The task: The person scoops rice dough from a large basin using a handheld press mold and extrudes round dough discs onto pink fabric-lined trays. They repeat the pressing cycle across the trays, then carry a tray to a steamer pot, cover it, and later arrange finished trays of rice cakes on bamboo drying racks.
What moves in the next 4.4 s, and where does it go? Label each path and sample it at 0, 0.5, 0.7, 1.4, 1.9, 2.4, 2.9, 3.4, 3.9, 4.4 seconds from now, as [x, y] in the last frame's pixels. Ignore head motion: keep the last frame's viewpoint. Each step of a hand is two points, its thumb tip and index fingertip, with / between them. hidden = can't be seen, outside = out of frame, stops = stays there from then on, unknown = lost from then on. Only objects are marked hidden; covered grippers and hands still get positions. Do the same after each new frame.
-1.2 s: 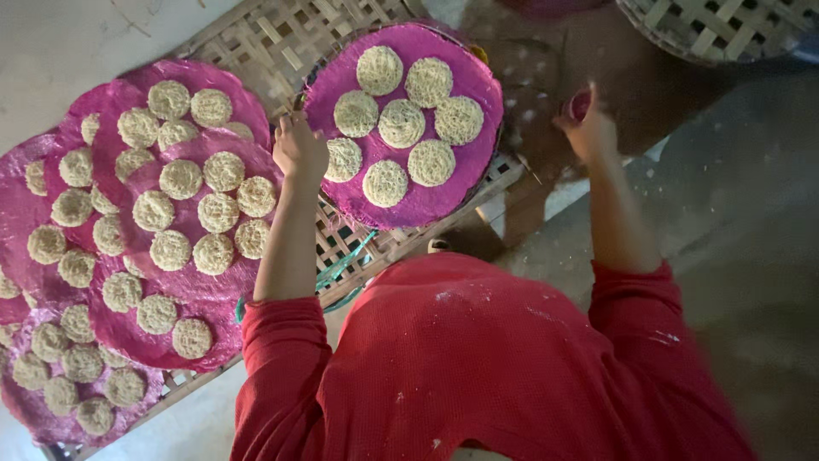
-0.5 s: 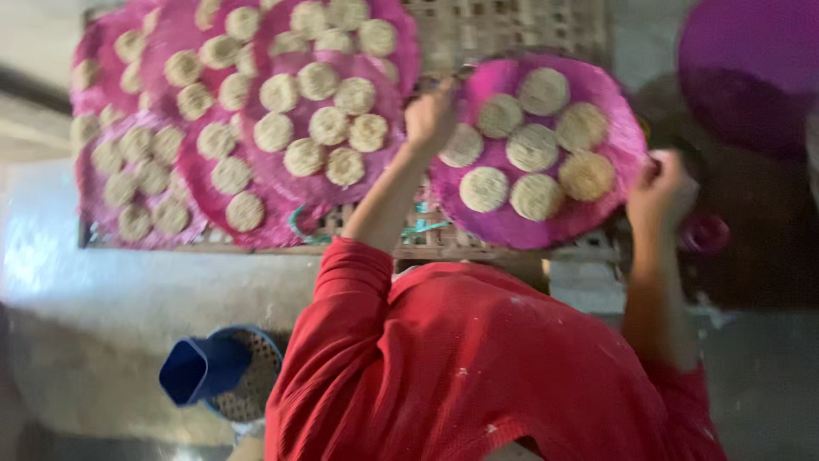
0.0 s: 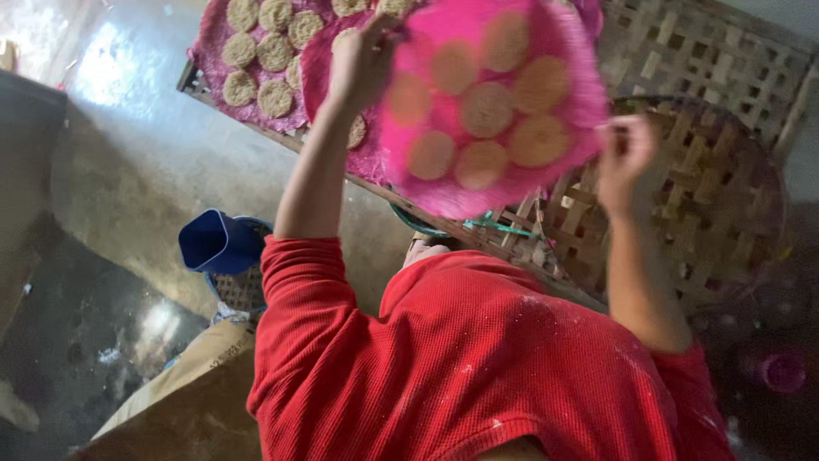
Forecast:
pink cloth with eight rice cakes: [488, 110] [406, 116] [403, 133] stops
round woven bamboo tray: [678, 205] [678, 205] [646, 223] outside stops
pink cloth with ten rice cakes: hidden hidden hidden [639, 227] [639, 227] [639, 227] [639, 227] [639, 227] [639, 227] [648, 212]
small green plastic cup: hidden hidden hidden [600, 133] [595, 117] [534, 253] hidden hidden hidden [788, 383]
small orange plastic cup: hidden hidden hidden [747, 265] [747, 265] [692, 265] [628, 283] [566, 301] [752, 380] [772, 377]
small pink plastic cup: hidden hidden hidden [576, 275] [576, 275] [576, 275] [557, 271] [574, 298] [742, 376] [760, 372]
left hand: [396, 25]/[408, 12] [473, 130]/[484, 124] [531, 189]/[536, 160] [633, 150]/[647, 103] [635, 126]/[630, 117] [526, 279]/[555, 236] [517, 274]/[545, 233] [500, 231]/[526, 203] [522, 199]/[527, 162] [558, 167]/[554, 158]
right hand: [604, 124]/[603, 130] [759, 294]/[794, 284] [721, 299]/[732, 303] outside [731, 268]/[806, 272] [674, 271]/[718, 248] [527, 283]/[562, 241] [543, 304]/[591, 275] [733, 359]/outside [753, 236]/[767, 244]

